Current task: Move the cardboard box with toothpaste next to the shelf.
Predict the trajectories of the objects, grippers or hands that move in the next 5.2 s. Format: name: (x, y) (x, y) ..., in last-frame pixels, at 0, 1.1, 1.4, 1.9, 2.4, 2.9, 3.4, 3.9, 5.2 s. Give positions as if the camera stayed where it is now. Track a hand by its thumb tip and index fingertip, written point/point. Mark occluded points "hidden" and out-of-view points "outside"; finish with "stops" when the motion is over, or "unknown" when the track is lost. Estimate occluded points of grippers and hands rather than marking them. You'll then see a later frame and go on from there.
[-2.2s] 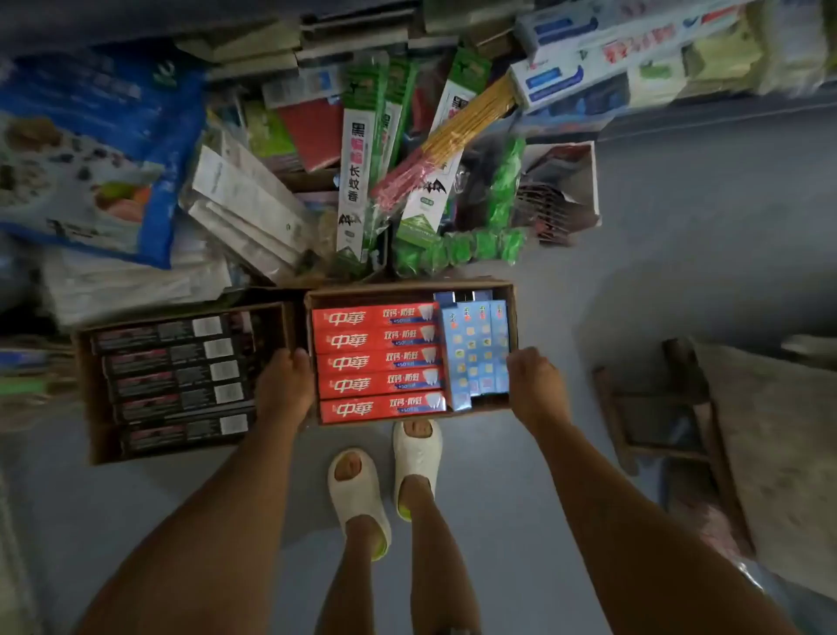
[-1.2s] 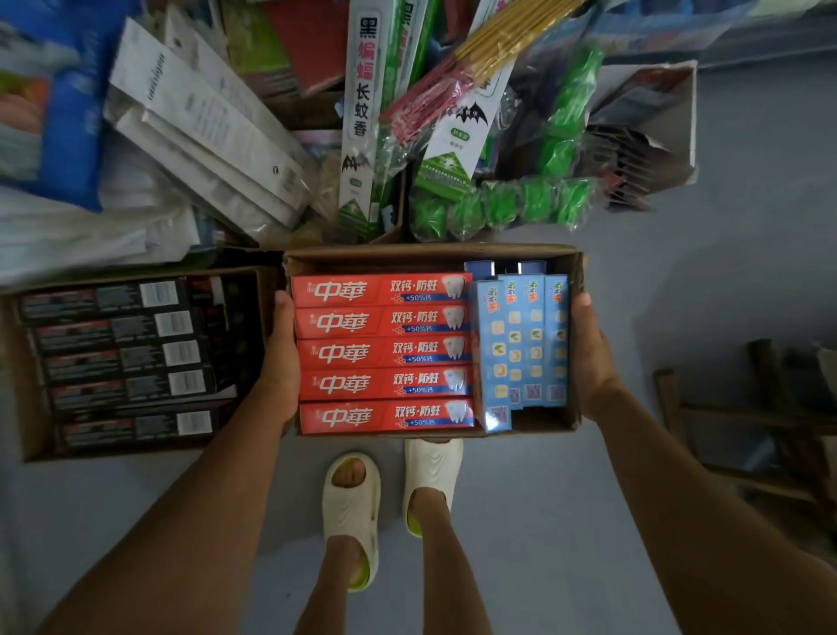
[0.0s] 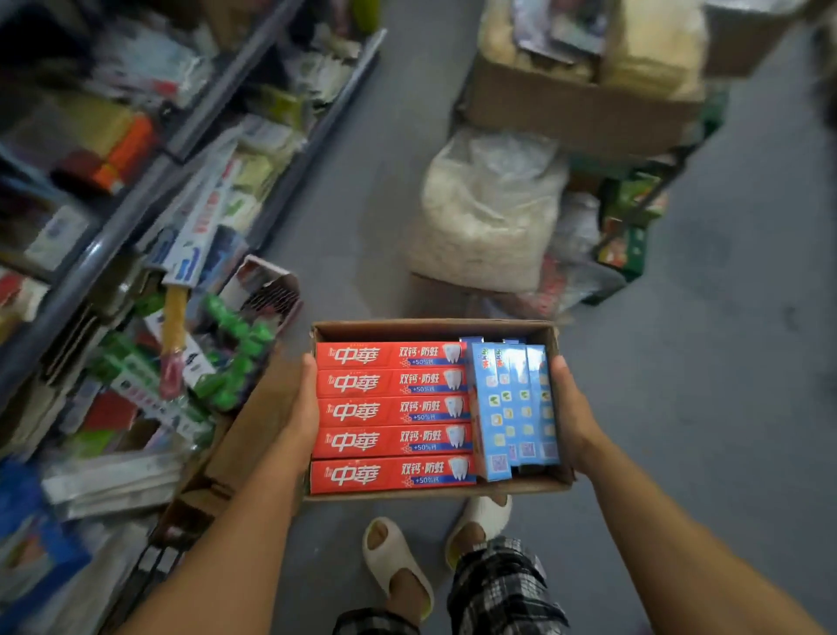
cardboard box of red and blue toothpaste: (439, 410) outside outside outside outside outside outside outside outside
left hand: (311, 357)/(358, 380) outside outside outside outside outside outside outside outside
right hand: (551, 359)/(516, 384) outside outside outside outside outside outside outside outside

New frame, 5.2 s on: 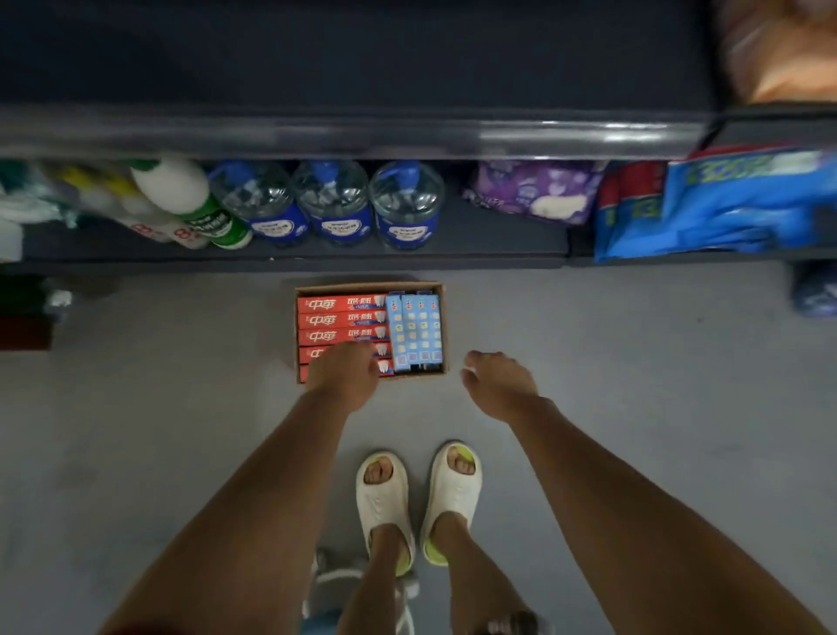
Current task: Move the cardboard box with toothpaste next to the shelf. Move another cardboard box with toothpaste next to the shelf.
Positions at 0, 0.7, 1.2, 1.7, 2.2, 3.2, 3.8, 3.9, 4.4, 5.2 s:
left hand: (376, 354)/(371, 352) outside outside outside outside outside outside outside outside outside
right hand: (467, 366)/(471, 363) outside outside outside outside outside outside outside outside outside

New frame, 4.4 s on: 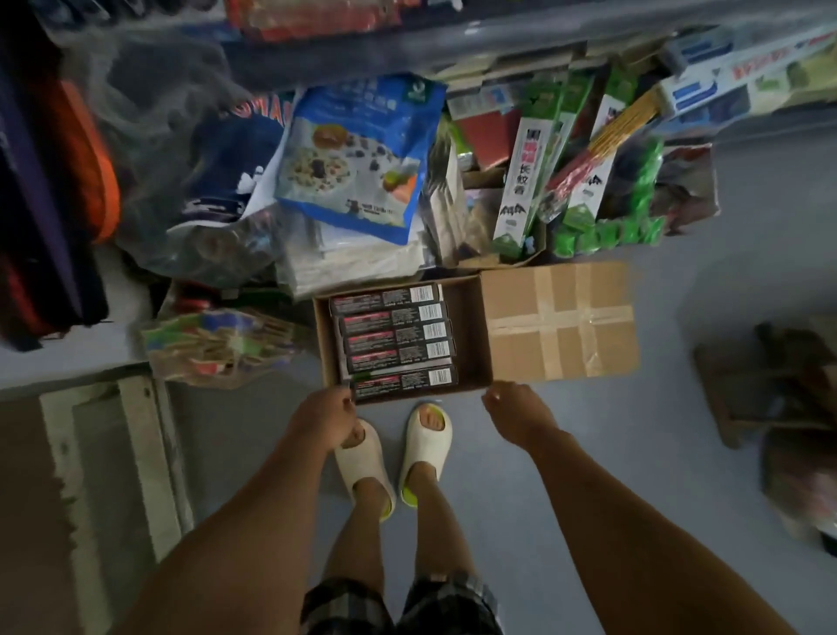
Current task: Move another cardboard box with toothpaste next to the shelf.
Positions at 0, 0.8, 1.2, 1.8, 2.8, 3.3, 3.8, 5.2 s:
cardboard box of black toothpaste: (403, 340) (404, 341) (409, 344) (448, 401) outside outside outside outside
left hand: (350, 402)/(351, 408) (320, 323)/(343, 324) (322, 322)/(347, 325) (349, 314)/(376, 342) outside outside outside outside
right hand: (489, 391)/(489, 398) (486, 304)/(472, 314) (485, 308)/(462, 320) (586, 404)/(530, 398) outside outside outside outside

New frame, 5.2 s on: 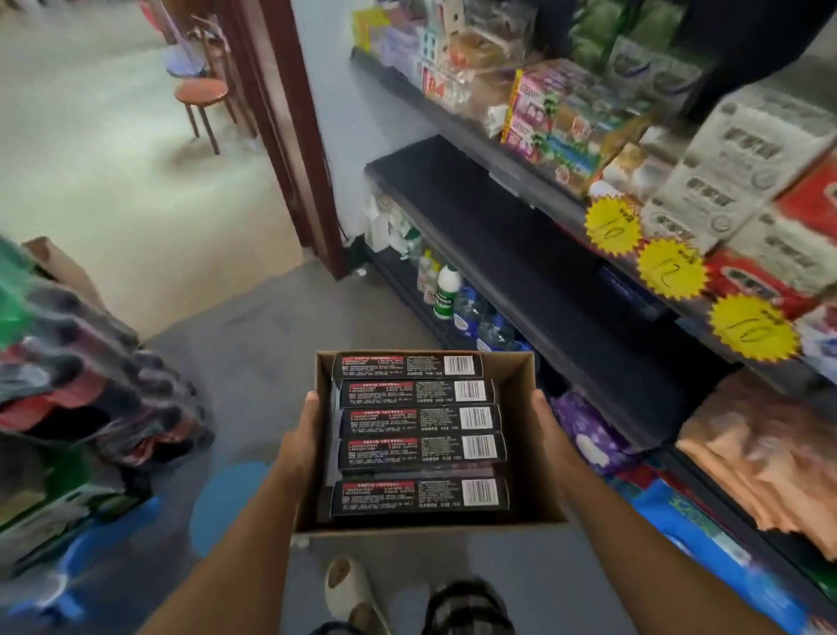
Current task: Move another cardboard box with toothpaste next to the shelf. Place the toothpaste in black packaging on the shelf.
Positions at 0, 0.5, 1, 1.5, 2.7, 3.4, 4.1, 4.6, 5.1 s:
cardboard box of black toothpaste: (429, 443) (393, 317) (398, 283) (379, 273) (386, 321) (385, 326) (380, 320) stops
left hand: (312, 389)/(344, 422) (318, 260)/(342, 287) (338, 221)/(355, 255) (351, 219)/(356, 242) (377, 287)/(380, 300) (374, 286)/(374, 305) (373, 293)/(370, 295) (359, 304)/(359, 308) (367, 302)/(373, 303)
right hand: (528, 394)/(509, 414) (471, 290)/(449, 316) (474, 265)/(454, 290) (443, 275)/(426, 296) (417, 332)/(411, 344) (415, 331)/(415, 350) (407, 337)/(406, 342) (379, 330)/(380, 332) (372, 330)/(376, 328)

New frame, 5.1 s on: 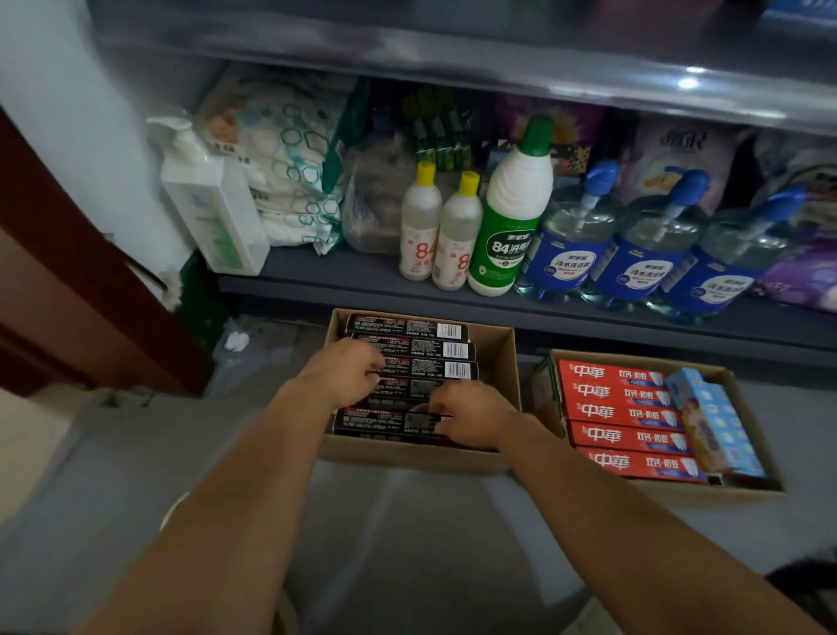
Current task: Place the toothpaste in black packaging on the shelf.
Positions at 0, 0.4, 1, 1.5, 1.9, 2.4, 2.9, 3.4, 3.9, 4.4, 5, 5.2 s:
black toothpaste carton: (405, 389) (405, 389) (412, 409) (470, 341) (459, 334) (445, 331) (459, 242) outside outside outside stops
black toothpaste carton: (409, 368) (409, 368) (409, 368) (409, 368) (413, 386) (412, 389) (411, 311) (331, 105) outside outside outside outside
left hand: (375, 375)/(383, 366) (395, 374)/(405, 365) (378, 368)/(391, 357) (394, 384)/(404, 376) (396, 400)/(411, 375) (393, 398)/(406, 382) (375, 307)/(395, 282) (274, 84)/(309, 58) outside outside outside outside
right hand: (438, 422)/(435, 411) (429, 424)/(427, 403) (452, 420)/(453, 399) (504, 367)/(517, 356) (485, 348)/(491, 339) (472, 341)/(479, 332) (496, 252)/(509, 241) (496, 9)/(517, 9) outside outside stops

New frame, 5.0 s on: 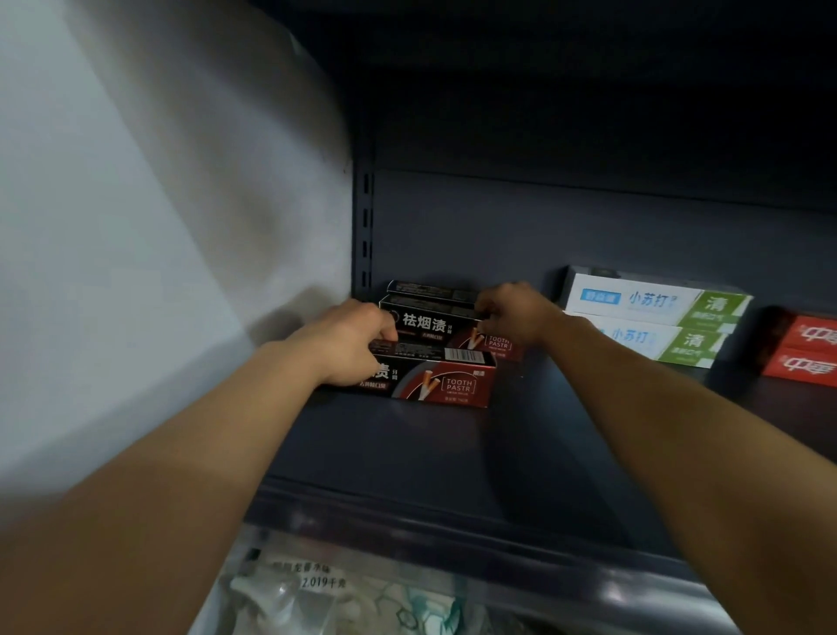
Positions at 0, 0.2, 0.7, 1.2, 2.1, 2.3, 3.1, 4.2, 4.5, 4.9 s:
black toothpaste carton: (449, 326) (450, 326) (450, 326) (465, 316) (465, 316) (465, 316) (465, 316) hidden hidden hidden
black toothpaste carton: (418, 374) (418, 374) (429, 372) (459, 362) (464, 349) (466, 350) (536, 461) hidden hidden hidden
left hand: (369, 359)/(396, 337) (369, 359)/(398, 336) (381, 359)/(409, 336) (416, 352)/(439, 334) (431, 339)/(449, 313) (430, 341)/(452, 313) outside outside outside outside
right hand: (479, 326)/(476, 314) (480, 324)/(473, 312) (489, 319)/(481, 308) (573, 337)/(554, 331) (579, 355)/(560, 357) (586, 363)/(568, 364) outside outside outside outside

